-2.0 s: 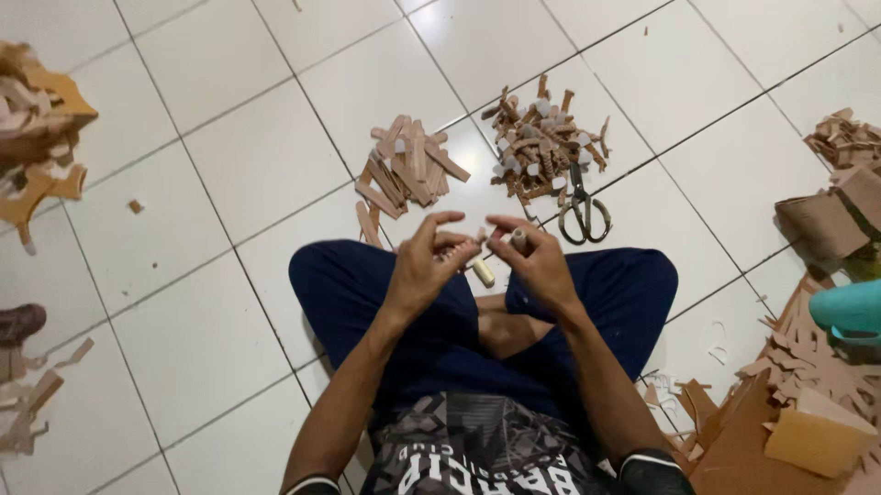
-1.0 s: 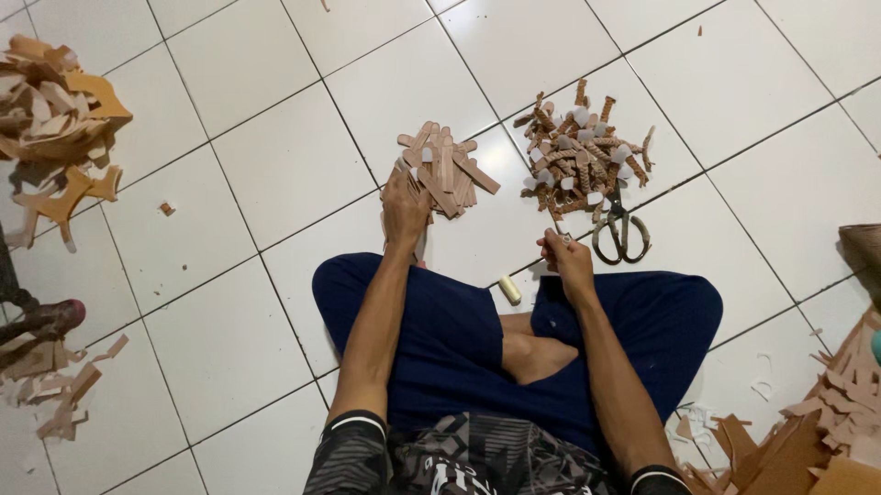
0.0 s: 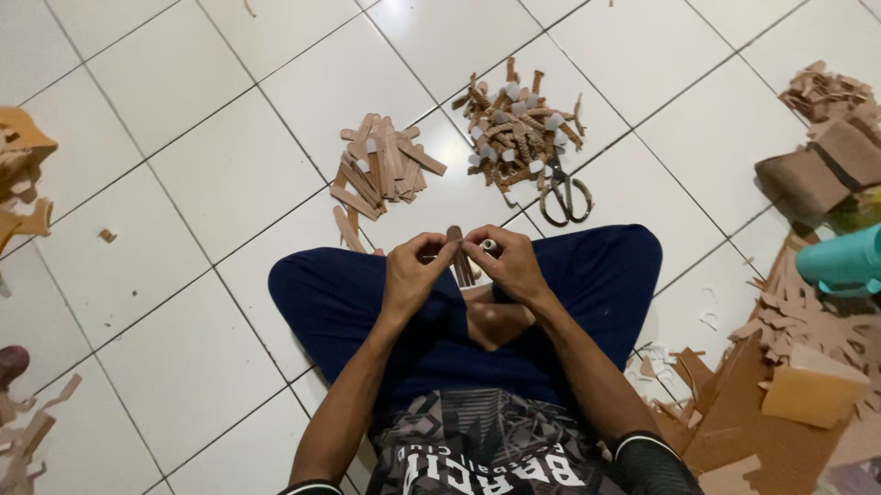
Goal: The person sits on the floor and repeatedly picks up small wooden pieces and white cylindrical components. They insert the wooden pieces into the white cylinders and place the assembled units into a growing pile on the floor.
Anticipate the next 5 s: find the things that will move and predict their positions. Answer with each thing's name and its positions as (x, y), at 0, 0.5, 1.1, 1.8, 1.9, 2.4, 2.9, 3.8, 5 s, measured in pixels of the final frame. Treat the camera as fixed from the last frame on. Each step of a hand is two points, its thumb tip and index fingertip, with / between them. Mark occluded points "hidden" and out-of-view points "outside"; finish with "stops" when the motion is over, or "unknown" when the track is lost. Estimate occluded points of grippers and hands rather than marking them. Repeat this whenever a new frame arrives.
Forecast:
tan slitted strip with rounded end: (460, 256) (465, 266) (465, 265) (462, 257) (463, 257) (467, 261) (470, 247) stops
small white cylindrical tube tool: (489, 246) (495, 252) (497, 260) (500, 245) (498, 249) (502, 247) (508, 254) (498, 257) (510, 247)
left hand: (454, 245)/(449, 241) (458, 252)/(458, 254) (456, 256)/(464, 256) (461, 249)/(460, 246) (460, 249)/(465, 245) (465, 262)/(469, 258) (469, 243)/(469, 239) (462, 241)/(477, 248) (468, 248)/(468, 230)
right hand: (466, 245)/(465, 240) (472, 254)/(470, 249) (469, 255)/(468, 247) (473, 247)/(467, 244) (469, 248)/(466, 244) (471, 243)/(468, 252) (477, 246)/(475, 236) (477, 238)/(484, 233) (480, 241)/(475, 236)

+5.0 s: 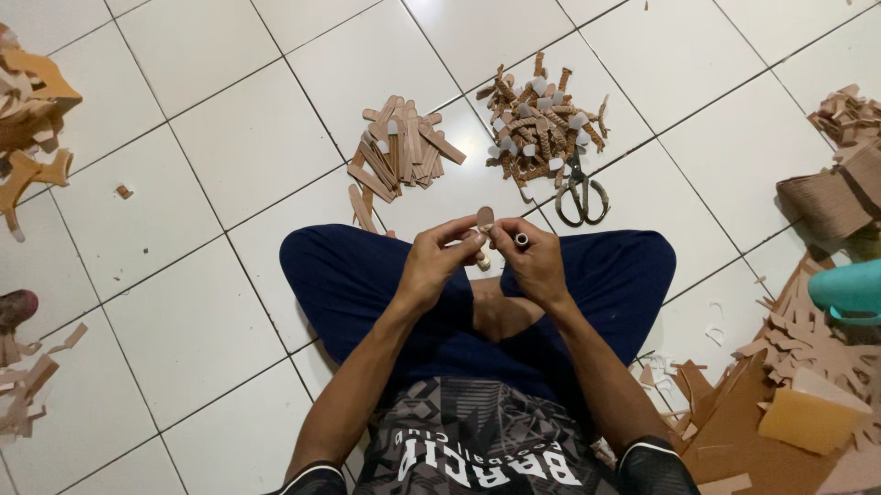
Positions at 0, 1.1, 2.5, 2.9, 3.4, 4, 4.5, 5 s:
small white cylindrical tube tool: (522, 241) (515, 225) (509, 238) (499, 255) (512, 249) (506, 239) (504, 236) (506, 226)
left hand: (480, 236)/(482, 219) (478, 231)/(473, 222) (474, 231)/(473, 223) (473, 237)/(478, 243) (475, 236)/(480, 229) (470, 236)/(472, 230) stops
right hand: (492, 231)/(488, 227) (488, 225)/(480, 233) (482, 235)/(480, 228) (481, 245)/(486, 236) (488, 237)/(483, 236) (481, 238)/(480, 230) (481, 237)/(481, 232) (483, 224)/(478, 229)

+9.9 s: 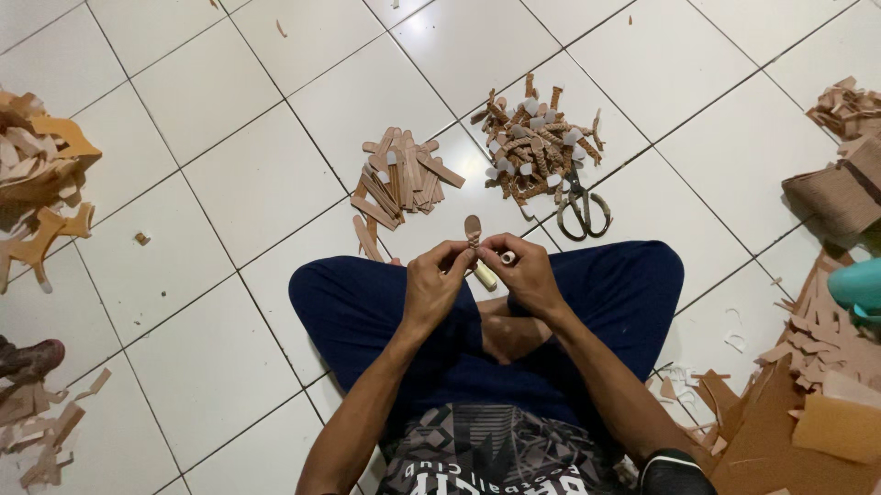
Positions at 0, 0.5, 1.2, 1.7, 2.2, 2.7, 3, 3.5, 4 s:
tan slitted strip with rounded end: (472, 238) (476, 252) (475, 249) (475, 243) (474, 245) (483, 250) (487, 239) (493, 238) (477, 230)
small white cylindrical tube tool: (507, 257) (499, 275) (513, 265) (511, 264) (521, 260) (516, 256) (527, 258) (528, 255) (531, 272)
left hand: (472, 251)/(473, 245) (473, 258)/(476, 265) (475, 258)/(477, 243) (476, 260)/(474, 254) (475, 262)/(473, 259) (485, 258)/(474, 250) (489, 257)/(492, 249) (487, 264)/(485, 256) (480, 253)/(481, 249)
right hand: (481, 254)/(480, 248) (481, 260)/(490, 253) (484, 264)/(483, 258) (487, 257)/(487, 250) (492, 258)/(491, 250) (489, 256)/(487, 260) (503, 248)/(500, 250) (493, 247)/(490, 250) (494, 254)/(486, 245)

